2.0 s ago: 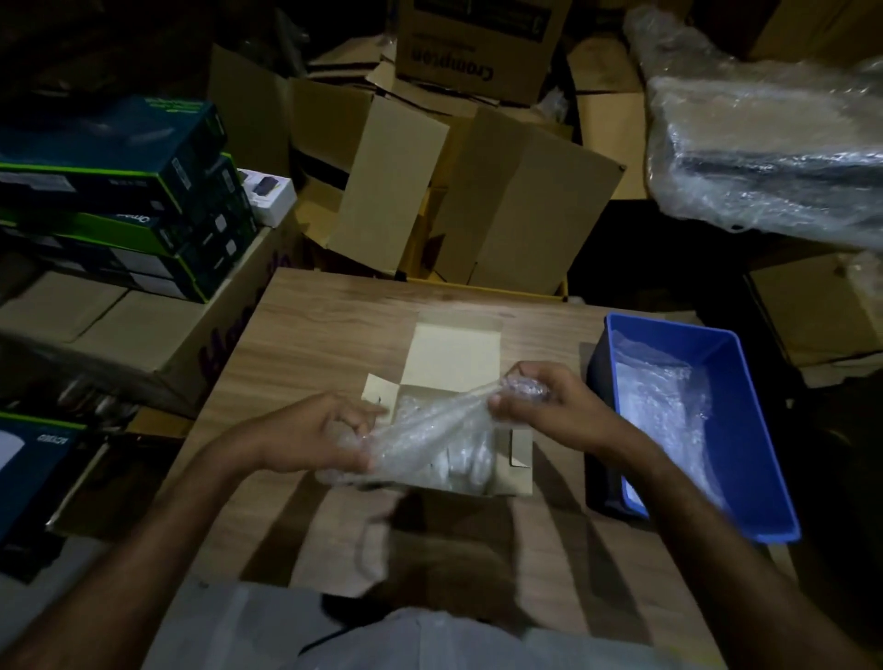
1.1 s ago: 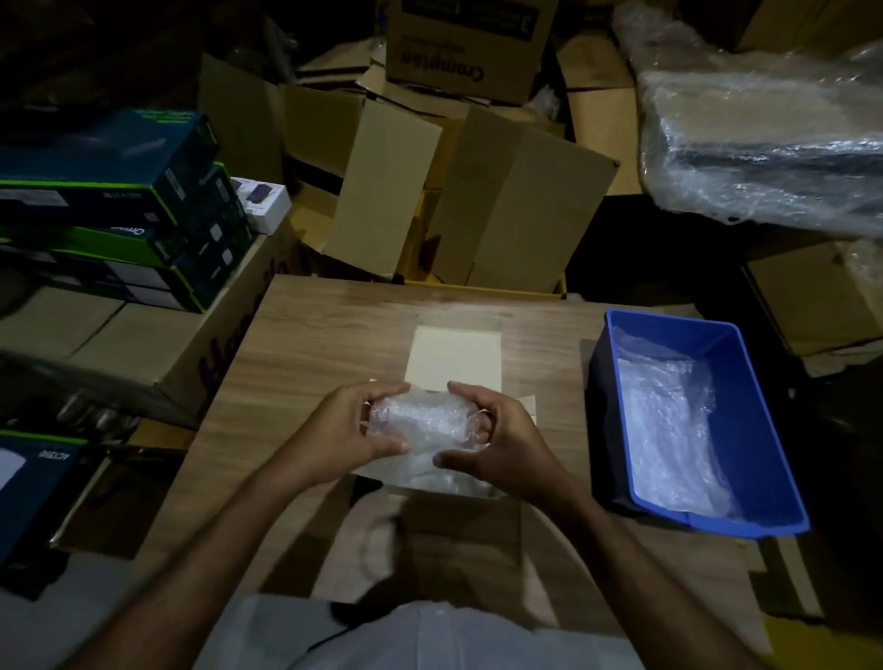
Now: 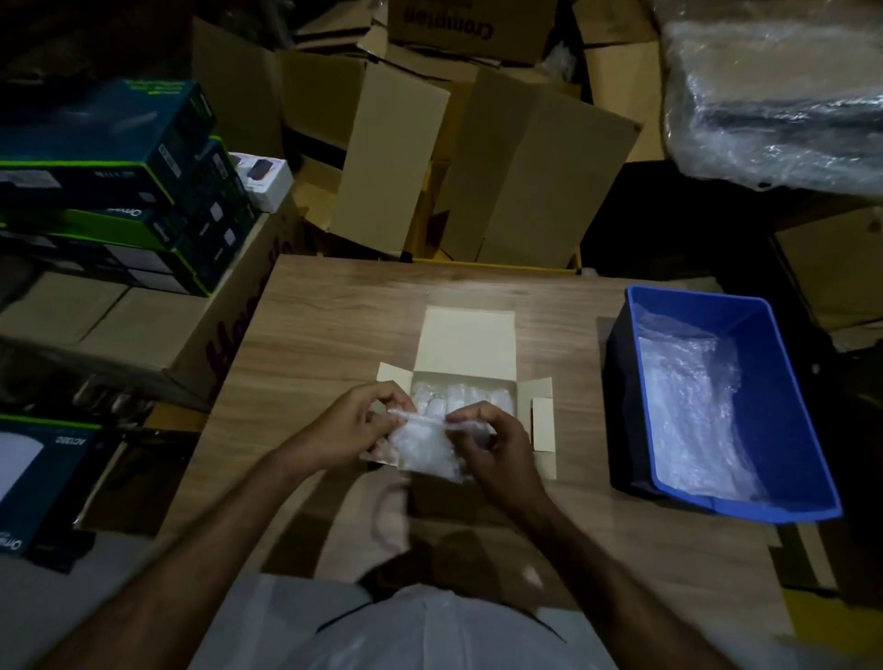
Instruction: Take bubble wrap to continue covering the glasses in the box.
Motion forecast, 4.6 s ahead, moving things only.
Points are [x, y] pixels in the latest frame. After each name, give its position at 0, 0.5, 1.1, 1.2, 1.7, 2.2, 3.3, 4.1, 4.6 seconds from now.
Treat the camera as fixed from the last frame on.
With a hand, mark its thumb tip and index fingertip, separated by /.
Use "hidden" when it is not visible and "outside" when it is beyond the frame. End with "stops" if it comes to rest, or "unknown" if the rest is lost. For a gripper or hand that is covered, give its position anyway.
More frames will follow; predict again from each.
clear bubble wrap sheet: [428, 442] [420, 422] [416, 419] [416, 420] [422, 422] [422, 425] hidden hidden hidden
clear bubble wrap sheet: [694, 407] [694, 407] [694, 407] [694, 407] [694, 407] [694, 407] [694, 407] [754, 396] [724, 347]
left hand: [401, 415]/[411, 411] [419, 387]/[427, 388] [418, 400]/[420, 390] [418, 415]/[424, 394] [421, 442]/[420, 398] [420, 440]/[418, 405] [668, 425]/[656, 388] [710, 386]/[703, 328] [636, 334]/[711, 271]
right hand: [456, 428]/[452, 421] [426, 443]/[436, 433] [414, 447]/[410, 443] [425, 444]/[425, 432] [437, 443]/[442, 431] [442, 440]/[443, 423] [687, 467]/[706, 417] [777, 389]/[762, 368] [742, 341]/[707, 326]

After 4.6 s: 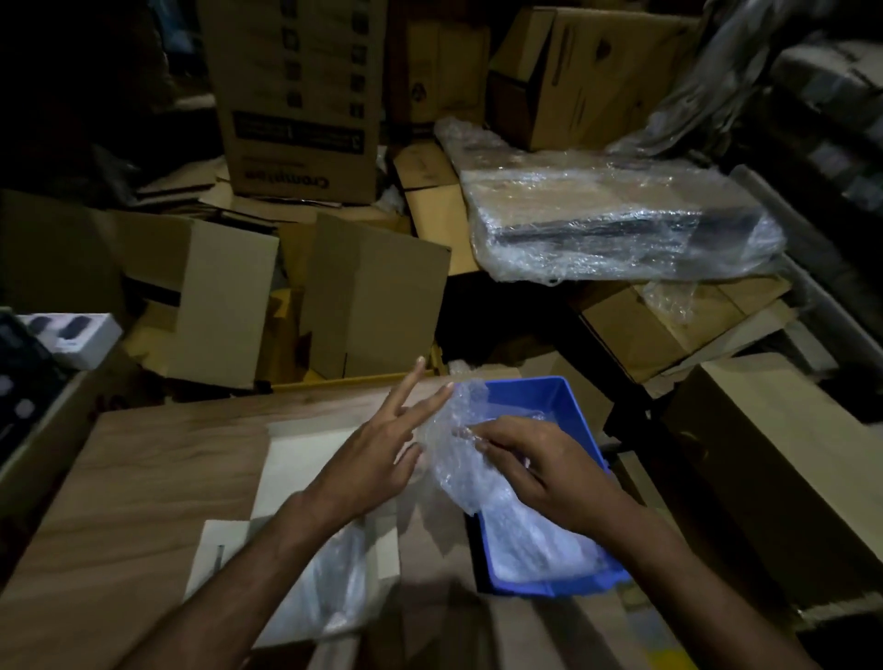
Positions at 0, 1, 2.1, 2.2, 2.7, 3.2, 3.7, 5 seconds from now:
clear bubble wrap sheet: [466, 449] [279, 537] [276, 585] [274, 589] [288, 568] [306, 533] [308, 530] hidden
left hand: [421, 444]/[453, 382] [214, 500]/[212, 481] [236, 582]/[247, 557] [239, 587]/[247, 543] [246, 542]/[265, 533] [254, 559]/[270, 549] [279, 607]/[294, 530] [493, 514]/[485, 485]
right hand: [482, 440]/[461, 430] [333, 512]/[350, 443] [312, 556]/[325, 533] [317, 552]/[330, 517] [327, 536]/[328, 525] [340, 543]/[345, 539] [329, 592]/[327, 513] [540, 574]/[528, 504]

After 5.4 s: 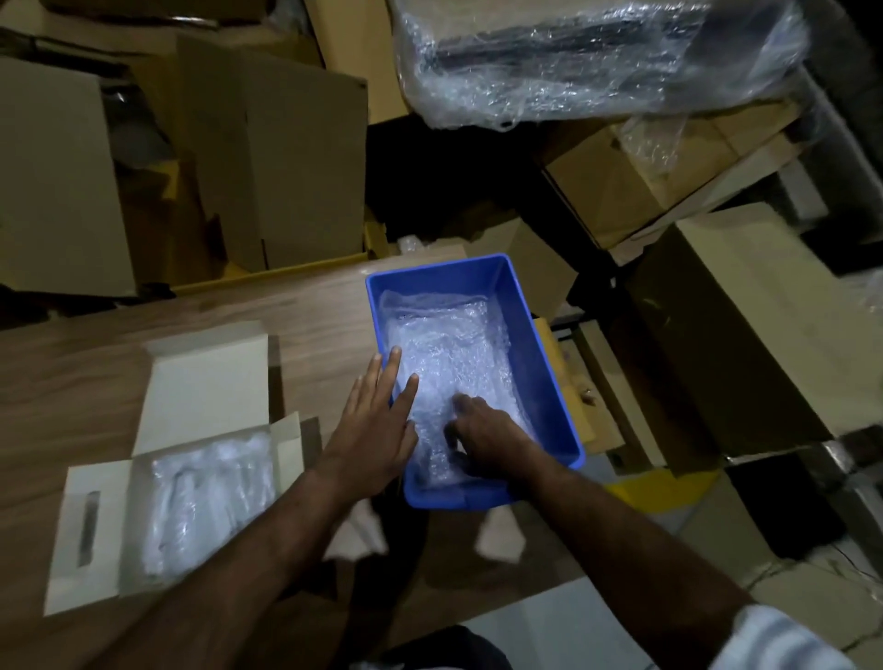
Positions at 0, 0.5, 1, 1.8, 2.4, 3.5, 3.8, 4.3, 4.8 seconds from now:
clear bubble wrap sheet: [453, 376] [450, 378] [447, 387] [296, 425] [123, 502] [84, 550] [87, 570] [95, 575] [128, 585]
left hand: [411, 423]/[414, 372] [410, 421]/[414, 366] [420, 421]/[403, 356] [247, 411]/[253, 397] [37, 477]/[85, 475] outside/[10, 513] outside/[35, 535] [30, 563]/[44, 578] [79, 579]/[95, 570]
right hand: [455, 452]/[451, 432] [457, 423]/[439, 417] [468, 415]/[454, 395] [379, 418]/[347, 369] [152, 482]/[208, 424] [185, 461]/[194, 456] [187, 494]/[190, 490] [202, 507]/[188, 519] [225, 524]/[204, 537]

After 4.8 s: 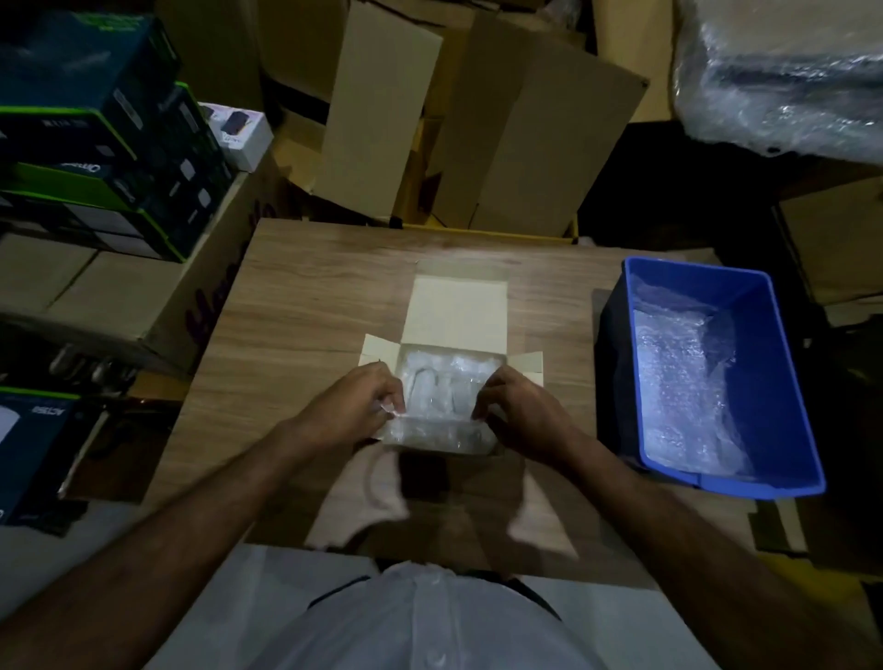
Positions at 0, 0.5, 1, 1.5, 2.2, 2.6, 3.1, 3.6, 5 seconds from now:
clear bubble wrap sheet: [686, 384] [686, 384] [686, 384] [686, 384] [686, 384] [686, 384] [661, 373] [681, 370] [597, 316]
left hand: [383, 414]/[405, 411] [390, 434]/[388, 441] [419, 417]/[425, 400] [409, 446]/[433, 366] [482, 402]/[482, 341] [640, 390]/[634, 349] [654, 386]/[656, 340] [655, 392]/[666, 336] [535, 286]/[581, 266]
right hand: [489, 416]/[474, 420] [488, 442]/[470, 441] [477, 427]/[465, 403] [467, 428]/[470, 362] [525, 395]/[544, 336] [672, 401]/[700, 354] [675, 426]/[661, 418] [709, 405]/[704, 397] [672, 286]/[658, 265]

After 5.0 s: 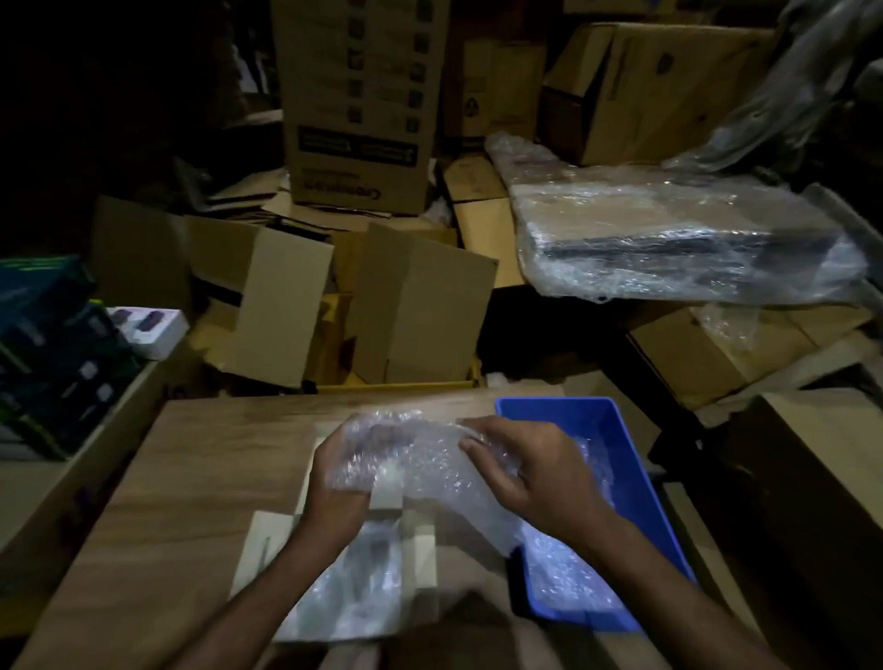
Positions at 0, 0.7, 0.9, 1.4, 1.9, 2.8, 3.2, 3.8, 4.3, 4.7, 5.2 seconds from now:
clear bubble wrap sheet: [430, 470] [323, 536] [307, 553] [303, 546] [313, 566] [316, 597] [334, 615] [335, 621] [331, 612] [333, 616] hidden
left hand: [379, 449]/[401, 431] [285, 517]/[256, 457] [277, 575]/[292, 487] [249, 487]/[265, 497] [280, 593]/[286, 515] [267, 587]/[276, 569] [271, 624]/[290, 618] [290, 628]/[302, 631] [296, 609]/[322, 535] [304, 627]/[328, 541] [326, 593]/[332, 522]
right hand: [464, 442]/[460, 423] [358, 498]/[379, 452] [350, 556]/[356, 490] [343, 503]/[357, 493] [349, 596]/[354, 534] [361, 576]/[361, 539] [382, 606]/[367, 612] [377, 620]/[362, 564] [366, 609]/[360, 527] [364, 620]/[360, 523] [368, 575]/[370, 504]

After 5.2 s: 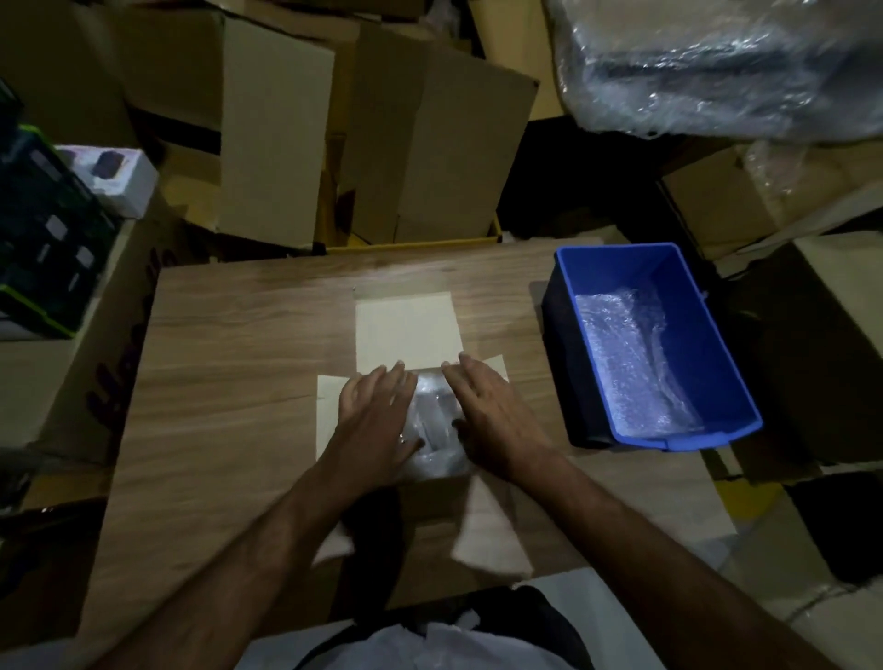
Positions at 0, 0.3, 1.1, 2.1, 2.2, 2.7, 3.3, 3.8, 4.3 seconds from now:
clear bubble wrap sheet: [632, 362] [632, 362] [615, 357] [652, 352] [652, 353] [654, 349] [644, 354] [675, 355] [697, 351]
left hand: [417, 443]/[408, 380] [511, 419]/[494, 363] [615, 369]/[604, 332] [618, 373]/[610, 325] [614, 374]/[608, 326] [608, 374]/[609, 324] [603, 376]/[602, 328] [602, 375]/[599, 325] [659, 335]/[664, 286]
right hand: [456, 425]/[449, 360] [561, 395]/[573, 342] [623, 409]/[617, 406] [674, 373]/[653, 372] [676, 388]/[652, 384] [620, 436]/[611, 395] [595, 414]/[592, 400] [662, 356]/[664, 357] [707, 354]/[696, 324]

